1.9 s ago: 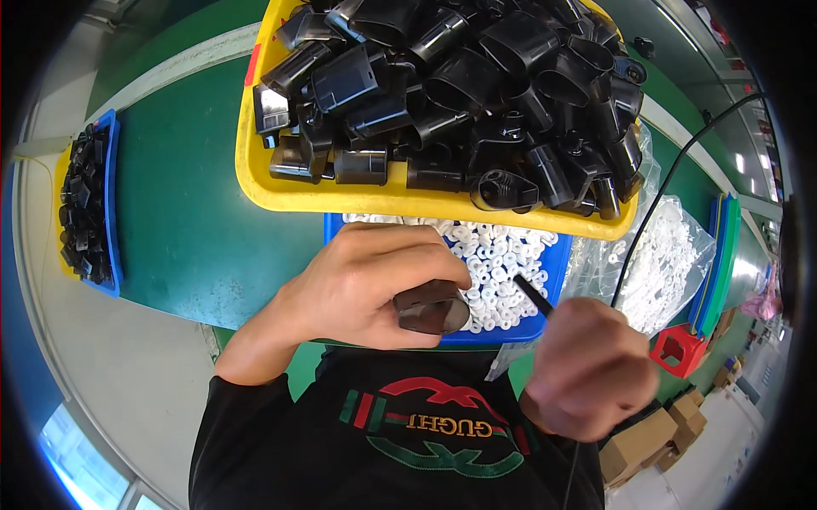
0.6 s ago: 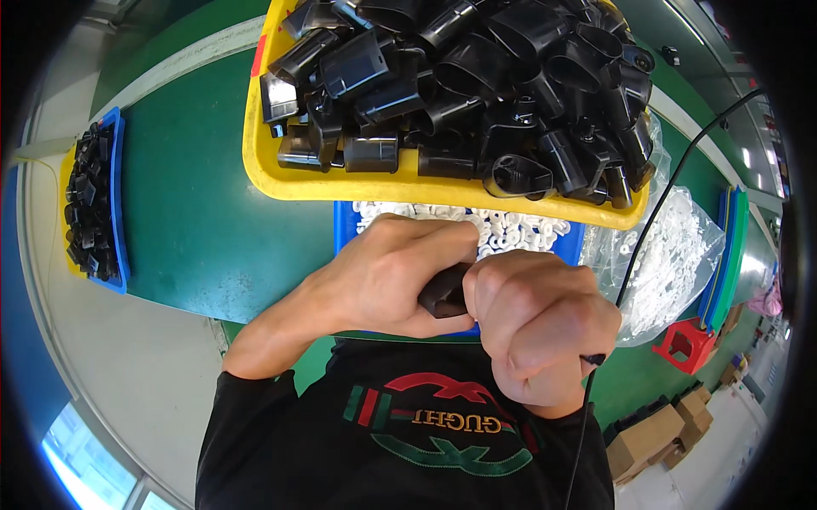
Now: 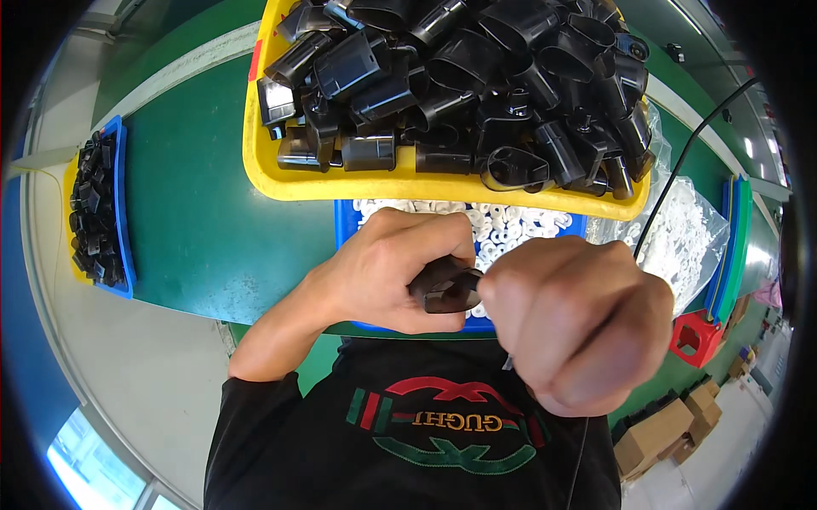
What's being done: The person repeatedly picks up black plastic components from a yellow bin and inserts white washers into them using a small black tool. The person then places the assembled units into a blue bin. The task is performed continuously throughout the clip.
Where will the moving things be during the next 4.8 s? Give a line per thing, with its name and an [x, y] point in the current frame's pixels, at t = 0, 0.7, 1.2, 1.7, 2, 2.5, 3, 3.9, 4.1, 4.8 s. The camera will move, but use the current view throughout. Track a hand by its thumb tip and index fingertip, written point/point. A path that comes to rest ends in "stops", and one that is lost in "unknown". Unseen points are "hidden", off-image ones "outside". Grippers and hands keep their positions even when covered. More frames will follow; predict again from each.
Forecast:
thin black rod tool: [470, 280] hidden hidden [569, 258] [566, 254] [566, 256] [567, 254] [570, 358] [566, 343] [557, 340]
black plastic nozzle: [444, 286] [438, 280] [393, 270] outside outside hidden hidden hidden hidden hidden
black plastic nozzle: hidden hidden hidden hidden hidden hidden outside [498, 287] stops
left hand: [460, 306]/[454, 269] [468, 296]/[456, 252] [405, 273]/[399, 243] outside outside outside outside [478, 314]/[482, 269] [471, 316]/[482, 275] [410, 302]/[381, 287]
right hand: [521, 385]/[563, 387] [482, 358]/[521, 349] [543, 286]/[541, 279] [478, 250]/[480, 229] [476, 253]/[473, 233] [475, 258]/[468, 238] [476, 260]/[470, 240] [502, 325]/[532, 312] [491, 320]/[527, 275] [490, 315]/[529, 270]

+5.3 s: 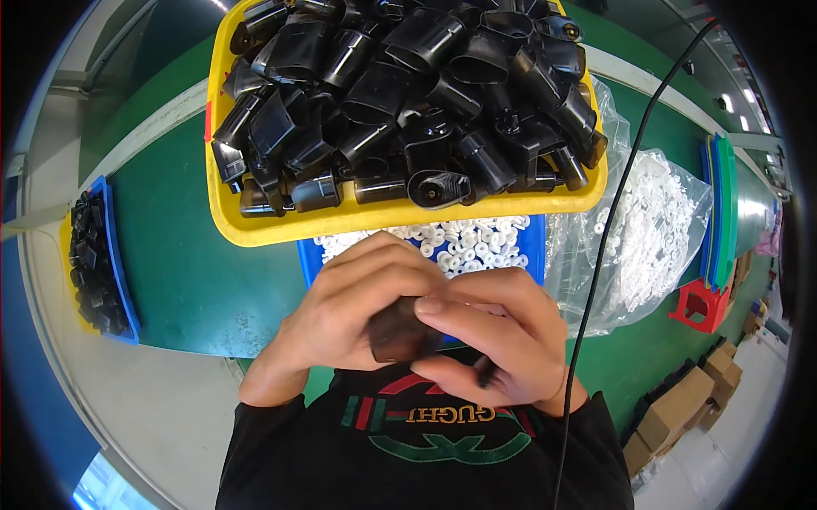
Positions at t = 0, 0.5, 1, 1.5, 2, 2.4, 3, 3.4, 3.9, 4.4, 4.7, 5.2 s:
thin black rod tool: [485, 371] [456, 310] hidden hidden hidden hidden [507, 308] [521, 252] [509, 251] stops
black plastic nozzle: [403, 330] [396, 298] [414, 294] [408, 287] [414, 297] [412, 302] [370, 288] [317, 289] [199, 25] [224, 16] [228, 14] hidden
left hand: [427, 325]/[437, 285] [419, 308]/[412, 279] [432, 311]/[425, 276] [439, 307]/[422, 272] [432, 309]/[422, 273] [433, 317]/[417, 280] [391, 285]/[384, 275] [359, 300]/[333, 255] [209, 30]/[196, 12] [233, 27]/[226, 6] outside outside
right hand: [439, 352]/[431, 314] [533, 436]/[583, 416] [451, 418]/[513, 400] [410, 403]/[464, 375] [418, 406]/[487, 392] [409, 419]/[472, 397] [523, 424]/[549, 405] [438, 288]/[435, 274] [423, 275]/[416, 255] [420, 269]/[413, 250] [415, 267]/[412, 249] [415, 274]/[418, 265]

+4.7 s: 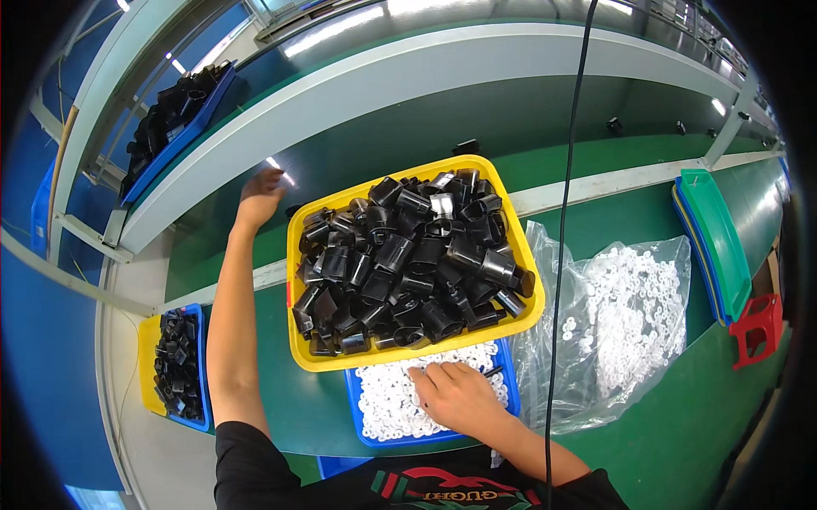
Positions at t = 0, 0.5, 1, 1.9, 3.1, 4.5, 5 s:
thin black rod tool: [493, 371] [495, 370] [497, 371] [455, 396] [457, 402] hidden [472, 362]
black plastic nozzle: hidden [384, 181] [335, 305] [364, 373] [373, 389] [389, 400] [334, 388]
left hand: [287, 191]/[285, 172] [389, 199]/[393, 169] [337, 338]/[316, 284] [384, 397]/[369, 375] [418, 401]/[377, 378] [424, 405]/[403, 389] [377, 412]/[359, 378]
right hand: [427, 391]/[423, 379] [427, 396]/[427, 389] [431, 401]/[427, 389] [423, 395]/[416, 378] [443, 395]/[435, 380] [382, 413]/[415, 422] [499, 377]/[498, 381]

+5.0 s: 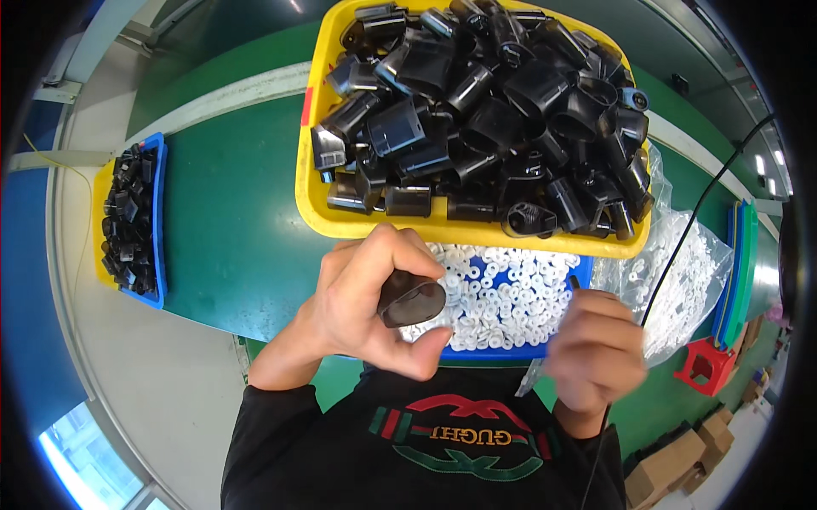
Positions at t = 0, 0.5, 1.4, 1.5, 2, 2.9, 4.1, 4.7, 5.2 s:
thin black rod tool: [576, 284] [570, 269] [564, 268] [563, 267] [571, 275] [546, 366] [548, 344] hidden hidden
black plastic nozzle: [411, 298] [249, 7] outside stops
black plastic nozzle: [530, 219] [530, 219] [530, 219] [530, 219] [520, 285] [469, 323] [462, 314] [473, 315] [465, 307]
left hand: [448, 332]/[432, 272] [269, 11]/[245, 4] [467, 139]/[494, 86] [495, 242]/[539, 191] [502, 298]/[537, 273] [464, 386]/[472, 290] [495, 331]/[486, 305] [501, 335]/[491, 302] [499, 325]/[487, 294]
right hand: [605, 319]/[601, 323] [499, 290]/[496, 271] [489, 286]/[490, 272] [489, 289]/[493, 274] [495, 309]/[502, 293] [480, 351]/[486, 321] [639, 431]/[633, 432] [601, 363]/[550, 373] [572, 363]/[530, 373]

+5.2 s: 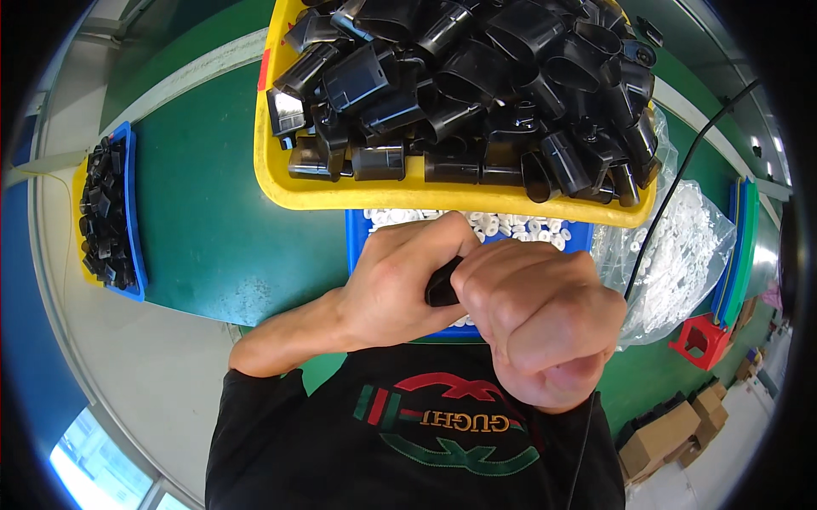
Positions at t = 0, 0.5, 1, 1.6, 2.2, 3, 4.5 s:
thin black rod tool: hidden [567, 249] [553, 249] [549, 242] [558, 246] [510, 289] [550, 322]
black plastic nozzle: [443, 283] [333, 265] [163, 53] outside outside stops
black plastic nozzle: [389, 11] [389, 11] [389, 11] [389, 11] [393, 15] [474, 361] [499, 276]
left hand: [485, 300]/[468, 267] [396, 257]/[362, 231] [177, 57]/[180, 52] outside [374, 53]/[375, 4] [467, 297]/[459, 315] [430, 409]/[510, 228]
right hand: [571, 363]/[521, 363] [560, 333]/[561, 326] [464, 261]/[463, 240] [461, 261]/[469, 253] [465, 267]/[478, 260] [472, 271]/[493, 261] [494, 316]/[514, 274]

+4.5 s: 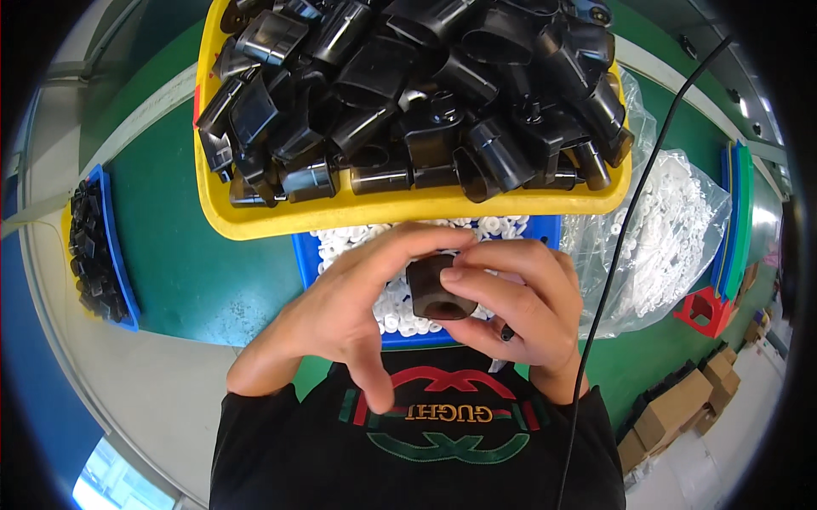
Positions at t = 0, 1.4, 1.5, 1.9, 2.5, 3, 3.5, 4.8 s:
thin black rod tool: [507, 331] [426, 315] [432, 319] [458, 336] [494, 359] [525, 229] stops
black plastic nozzle: [440, 288] [407, 297] [407, 295] [410, 291] [367, 288] [251, 282] [204, 24] outside
black plastic nozzle: hidden hidden hidden hidden hidden hidden [269, 18] outside
left hand: [380, 425]/[457, 231] [430, 314]/[426, 280] [430, 312]/[430, 278] [438, 311]/[427, 280] [396, 294]/[380, 282] [273, 346]/[285, 221] [217, 23]/[198, 8] [245, 4]/outside
right hand: [449, 325]/[456, 286] [488, 439]/[538, 424] [457, 410]/[495, 412] [426, 375]/[475, 380] [503, 426]/[540, 430] [441, 276]/[438, 267] [421, 265]/[429, 262] [423, 265]/[424, 258]

